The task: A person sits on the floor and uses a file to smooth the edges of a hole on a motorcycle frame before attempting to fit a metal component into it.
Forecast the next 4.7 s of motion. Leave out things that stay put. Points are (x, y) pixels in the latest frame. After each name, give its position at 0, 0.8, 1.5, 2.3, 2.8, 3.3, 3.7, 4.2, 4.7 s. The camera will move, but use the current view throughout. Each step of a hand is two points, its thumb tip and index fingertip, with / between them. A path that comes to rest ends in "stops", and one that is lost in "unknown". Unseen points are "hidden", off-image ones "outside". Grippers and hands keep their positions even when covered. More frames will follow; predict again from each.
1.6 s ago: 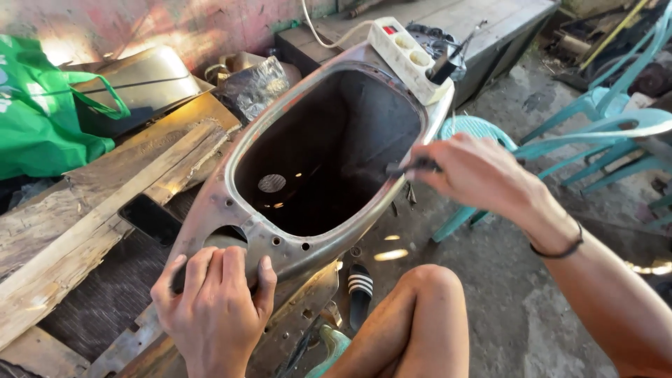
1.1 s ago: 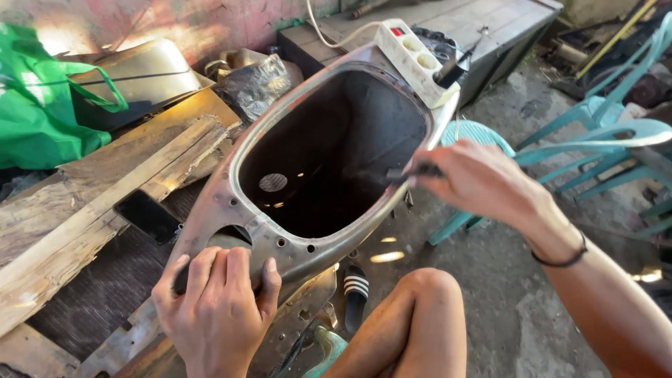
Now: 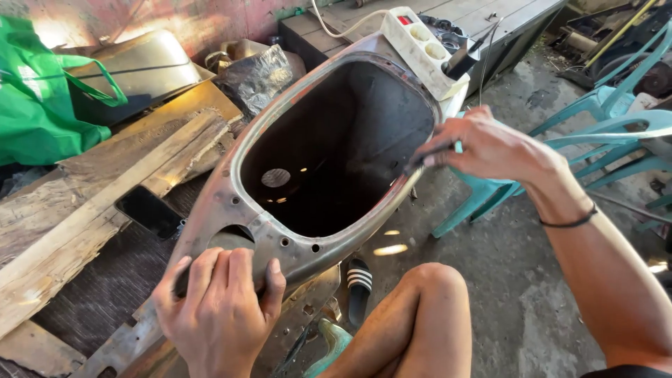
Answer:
black corded rotary tool: (446, 150) (451, 140) (441, 164) (438, 160) (431, 174) (432, 181) (418, 180) (397, 218) (342, 235)
right hand: (433, 166)/(420, 164) (450, 145)/(424, 148) (434, 173)/(409, 175) (427, 170)/(407, 173) (427, 182)/(398, 186) (429, 191)/(400, 191) (423, 189)/(391, 186) (397, 224)/(362, 216) (337, 245)/(305, 225)

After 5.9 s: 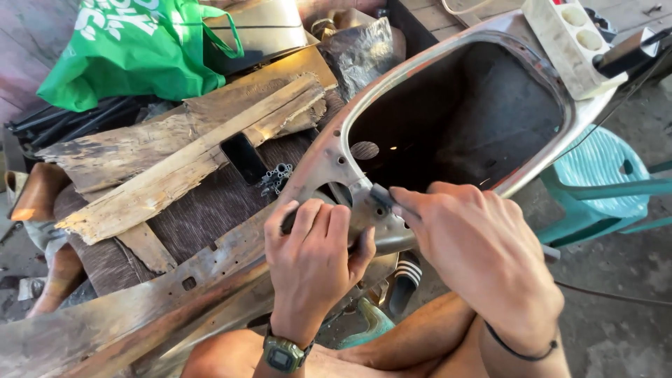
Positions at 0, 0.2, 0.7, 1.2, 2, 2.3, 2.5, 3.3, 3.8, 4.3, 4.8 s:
black corded rotary tool: (430, 214) (413, 199) (415, 213) (414, 213) (403, 187) (388, 179) (379, 178) (358, 163) (342, 174) (340, 186) (347, 210)
left hand: (366, 223)/(342, 221) (369, 227)/(344, 223) (373, 241)/(315, 185) (342, 239)/(275, 190) (316, 229)/(282, 190) (320, 226)/(290, 190) (321, 227)/(288, 189) (345, 243)/(276, 182) (346, 246)/(280, 184) (351, 250)/(280, 179) (347, 255)/(289, 178)
right hand: (416, 221)/(405, 205) (391, 199)/(380, 183) (395, 215)/(378, 193) (393, 212)/(374, 189) (397, 189)/(372, 170) (368, 172)/(356, 164) (363, 181)/(347, 164) (338, 163)/(318, 146) (322, 175)/(306, 160) (334, 192)/(293, 173) (340, 224)/(311, 205)

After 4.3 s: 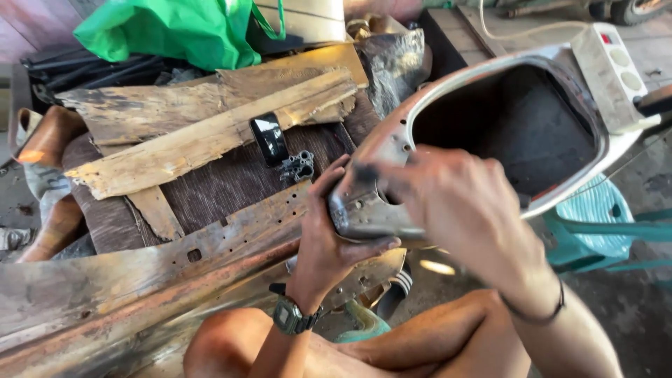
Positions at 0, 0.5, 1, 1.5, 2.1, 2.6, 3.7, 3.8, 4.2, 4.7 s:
black corded rotary tool: (415, 184) (414, 208) (412, 216) (401, 206) (410, 183) (405, 197) (422, 223) (425, 221) (446, 232) (443, 234)
left hand: (397, 250)/(341, 168) (391, 253)/(350, 170) (390, 249)/(353, 169) (390, 251)/(356, 171) (338, 319)/(338, 268) (284, 158)/(271, 134) (327, 220)/(309, 200) (353, 256)/(340, 238) (341, 257)/(303, 234) (362, 192)/(363, 170)
right hand: (406, 188)/(369, 164) (404, 220)/(378, 197) (416, 229)/(376, 190) (388, 217)/(361, 207) (394, 206)/(376, 194) (402, 218)/(365, 196) (403, 236)/(379, 208) (406, 229)/(387, 197) (418, 247)/(403, 220) (434, 238)/(408, 210)

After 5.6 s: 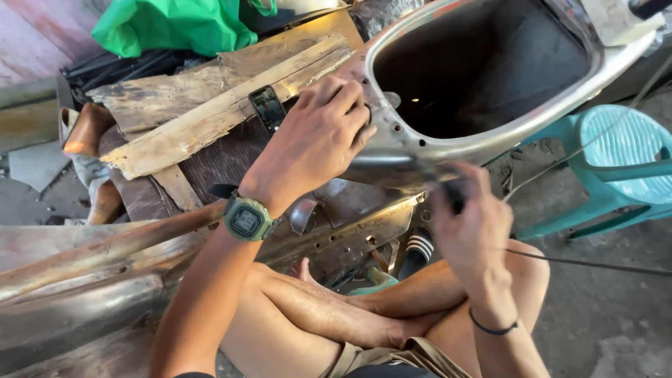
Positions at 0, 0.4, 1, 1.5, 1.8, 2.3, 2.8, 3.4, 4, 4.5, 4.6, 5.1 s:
black corded rotary tool: (452, 192) (451, 195) (493, 178) (491, 191) (460, 194) (452, 196) (448, 203) (458, 196) (465, 194) (465, 195) (446, 199) (453, 194)
left hand: (373, 128)/(357, 120) (378, 130)/(349, 143) (370, 129)/(340, 133) (384, 135)/(353, 143) (387, 128)/(353, 137) (369, 120)/(339, 145) (368, 119)/(346, 138) stops
right hand: (436, 188)/(451, 162) (437, 178)/(450, 184) (469, 155)/(484, 160) (481, 176)/(490, 184) (444, 182)/(459, 192) (439, 187)/(444, 185) (431, 189)/(433, 191) (446, 187)/(453, 189) (450, 178)/(460, 183) (450, 181)/(461, 190) (431, 188)/(441, 195) (436, 183)/(449, 190)

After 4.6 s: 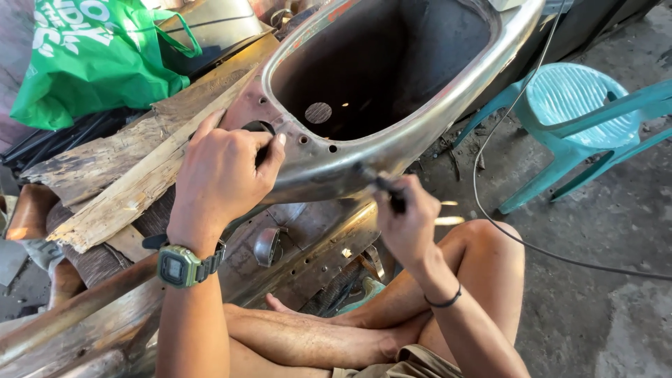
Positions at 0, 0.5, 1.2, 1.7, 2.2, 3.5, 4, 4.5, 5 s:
black corded rotary tool: (393, 195) (398, 188) (445, 155) (466, 141) (480, 121) (483, 111) (480, 84) (496, 65) (476, 73)
left hand: (274, 136)/(263, 164) (273, 138)/(261, 162) (271, 137)/(258, 154) (269, 140)/(258, 152) (261, 139)/(253, 152) (269, 139)/(256, 157) (276, 138)/(263, 157) stops
right hand: (376, 188)/(387, 192) (378, 181)/(393, 186) (419, 145)/(427, 140) (443, 128)/(455, 128) (457, 114)/(466, 110) (451, 117)/(455, 109) (458, 70)/(471, 90) (469, 54)/(490, 76) (453, 61)/(473, 82)

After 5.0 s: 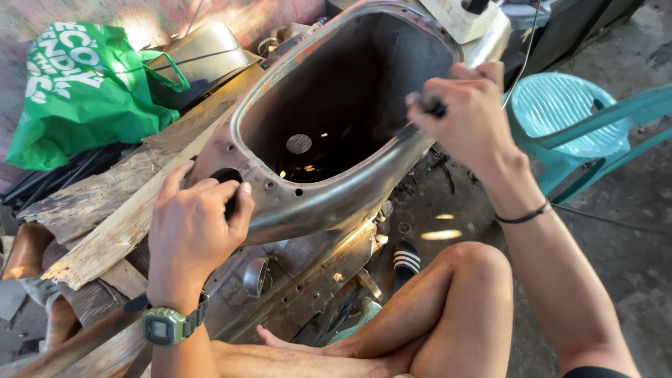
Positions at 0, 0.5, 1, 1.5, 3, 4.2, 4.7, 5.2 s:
black corded rotary tool: (437, 108) (430, 123) (430, 146) (453, 146) (442, 140) (392, 196) (411, 175) (396, 193)
left hand: (240, 186)/(229, 206) (241, 189)/(234, 205) (244, 191)/(237, 207) (243, 191)/(234, 208) (243, 190)/(235, 205) (261, 196)/(234, 212) (273, 199)/(236, 208) (291, 215)/(234, 209)
right hand: (414, 98)/(435, 117) (408, 114)/(422, 132) (404, 136)/(424, 149) (441, 144)/(453, 109) (431, 141)/(433, 122) (383, 197)/(379, 179) (396, 173)/(402, 156) (378, 191)/(376, 172)

